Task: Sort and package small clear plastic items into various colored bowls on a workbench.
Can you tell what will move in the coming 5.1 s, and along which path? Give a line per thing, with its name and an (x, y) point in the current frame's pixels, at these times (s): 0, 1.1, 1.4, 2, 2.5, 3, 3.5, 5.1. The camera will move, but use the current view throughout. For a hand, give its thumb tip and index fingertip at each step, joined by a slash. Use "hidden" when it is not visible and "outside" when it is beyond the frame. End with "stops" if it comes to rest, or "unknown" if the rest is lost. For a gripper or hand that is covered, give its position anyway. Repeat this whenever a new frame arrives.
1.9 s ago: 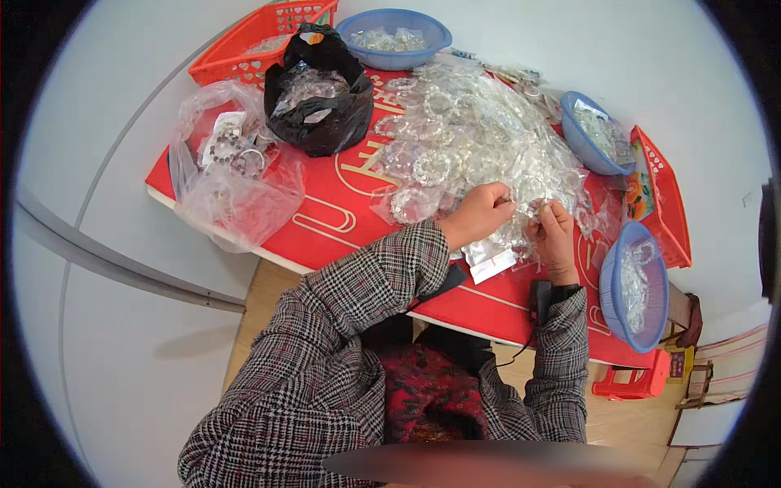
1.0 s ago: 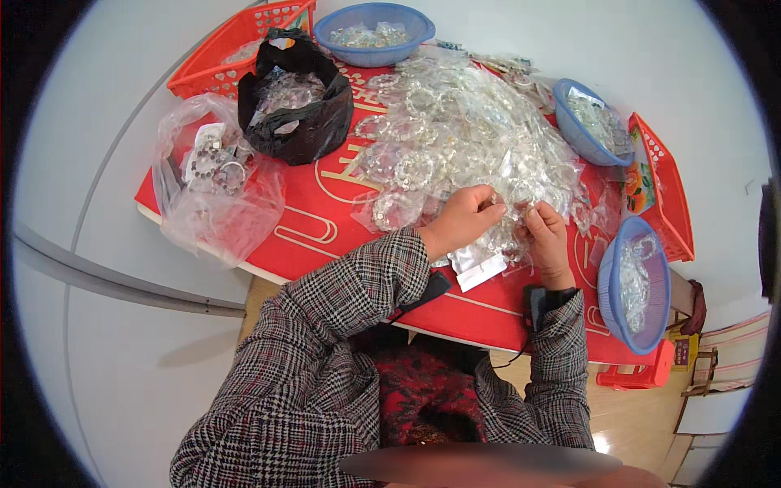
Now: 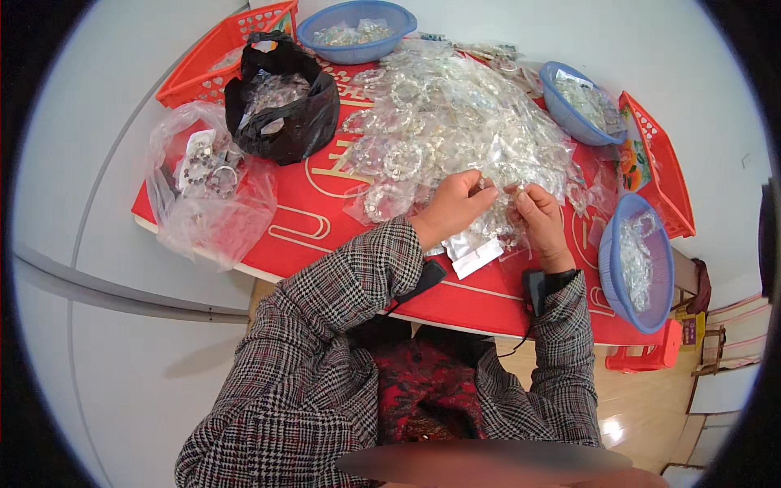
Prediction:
silver bracelet in clear bag: (502, 193) (495, 192) (494, 189) (495, 185) (489, 184) (476, 179) (185, 9) hidden
left hand: (494, 194)/(483, 200) (490, 201)/(483, 198) (491, 194)/(489, 189) (490, 193)/(485, 190) (488, 189)/(482, 189) (474, 191)/(465, 191) (227, 11)/(235, 21) (497, 165)/(497, 116)
right hand: (517, 193)/(506, 192) (516, 190)/(502, 193) (517, 191)/(504, 191) (513, 199)/(510, 198) (510, 196)/(506, 198) (521, 184)/(511, 185) (517, 184)/(507, 187) (534, 168)/(525, 168)

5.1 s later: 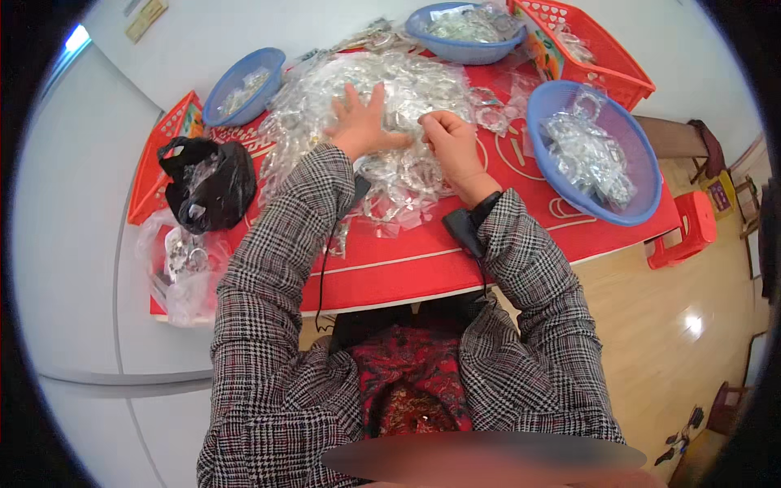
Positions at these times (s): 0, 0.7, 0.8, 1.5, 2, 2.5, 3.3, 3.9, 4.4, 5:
heap of bagged bracelets: (369, 122) (358, 132) (365, 130) (379, 137) (371, 131) (363, 143) (355, 108) (362, 101) stops
left hand: (400, 135)/(377, 92) (289, 95)/(270, 81) (285, 96)/(269, 86) (319, 91)/(313, 109) (320, 59)/(313, 49) (314, 199)/(295, 130) (359, 155)/(338, 100) (317, 142)/(289, 120) (358, 162)/(355, 156) (360, 167)/(358, 159)
right hand: (425, 119)/(420, 124) (441, 108)/(437, 109) (454, 102)/(450, 101) (410, 73)/(424, 68) (339, 51)/(346, 36) (412, 141)/(408, 85) (361, 139)/(362, 98) (392, 114)/(399, 95) (338, 155)/(337, 155) (342, 154)/(343, 158)

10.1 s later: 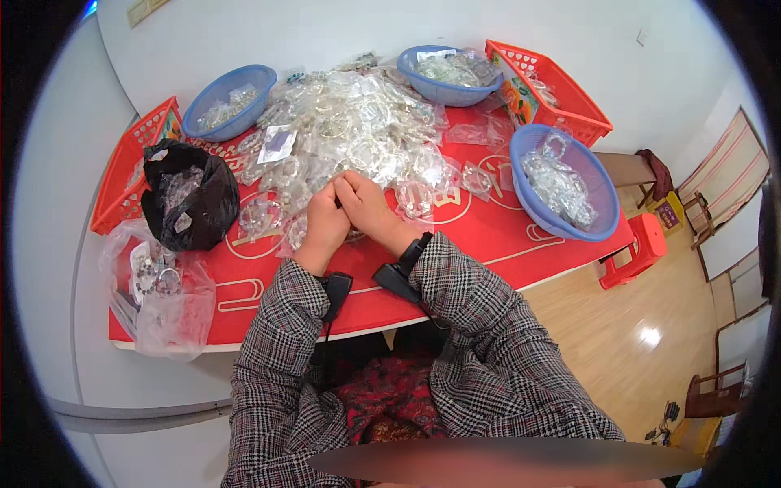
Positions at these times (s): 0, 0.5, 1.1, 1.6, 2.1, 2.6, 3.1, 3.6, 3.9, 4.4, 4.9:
turquoise bead bracelet in clear bag: hidden hidden hidden hidden hidden hidden hidden (423, 125) (431, 87) (355, 163) (357, 170)
left hand: (354, 197)/(355, 188) (353, 197)/(354, 187) (354, 195)/(354, 187) (354, 195)/(353, 187) (354, 195)/(353, 186) (354, 196)/(354, 187) (371, 201)/(368, 199) (372, 201)/(368, 204) (377, 195)/(373, 195) (345, 176)/(348, 177) (341, 176)/(346, 173)
right hand: (338, 181)/(335, 187) (338, 181)/(335, 186) (338, 181)/(335, 186) (339, 180)/(336, 183) (339, 180)/(336, 184) (339, 180)/(337, 185) (402, 108)/(405, 108) (419, 123)/(424, 123) (423, 101)/(430, 99) (381, 157)/(381, 152) (385, 160)/(382, 150)

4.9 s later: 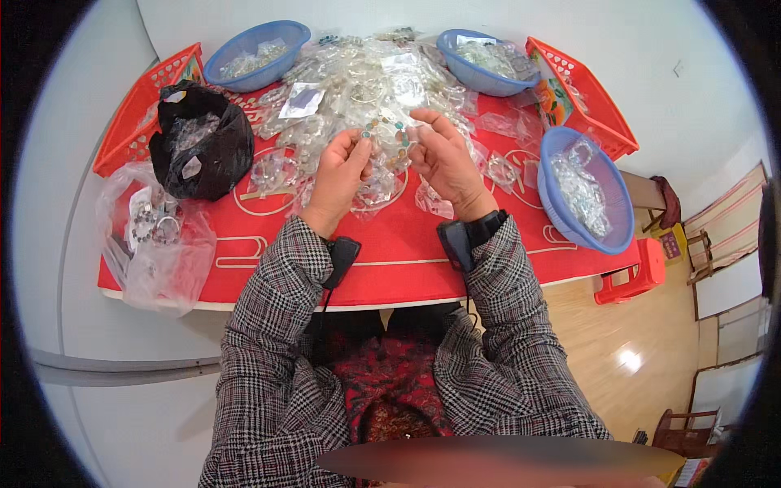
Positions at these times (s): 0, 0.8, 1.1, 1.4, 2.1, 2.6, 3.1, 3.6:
turquoise bead bracelet in clear bag: (387, 138) (379, 144) (387, 145) (384, 146) (381, 148) (361, 123) hidden hidden
left hand: (369, 142)/(373, 139) (367, 145)/(367, 137) (371, 149)/(371, 140) (364, 142)/(369, 137) (360, 143)/(364, 140) (338, 121)/(343, 131) (340, 116)/(342, 122) (320, 127)/(323, 129)
right hand: (419, 132)/(416, 122) (403, 140)/(407, 141) (403, 141)/(401, 139) (409, 135)/(402, 136) (413, 134)/(405, 139) (431, 129)/(426, 140) (414, 134)/(409, 143) (408, 141)/(404, 152)

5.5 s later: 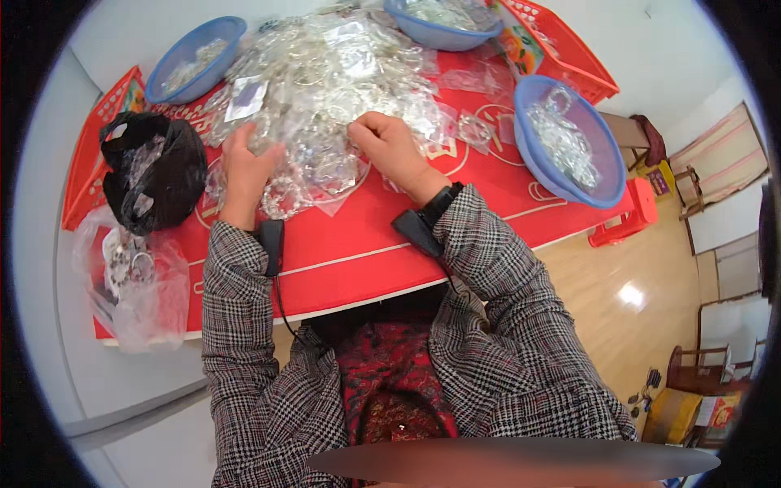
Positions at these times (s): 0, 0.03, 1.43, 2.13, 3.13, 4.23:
silver bangle in clear bag: hidden hidden (228, 115) (325, 148) stops
left hand: (276, 147)/(254, 127) (279, 148)/(254, 126) (231, 124)/(232, 123) (275, 129)/(290, 123) (303, 140)/(305, 130) (305, 142)/(307, 131)
right hand: (356, 129)/(356, 139) (355, 129)/(356, 139) (357, 131)/(356, 142) (347, 142)/(344, 147) (347, 146)/(345, 146) (343, 152)/(346, 155)

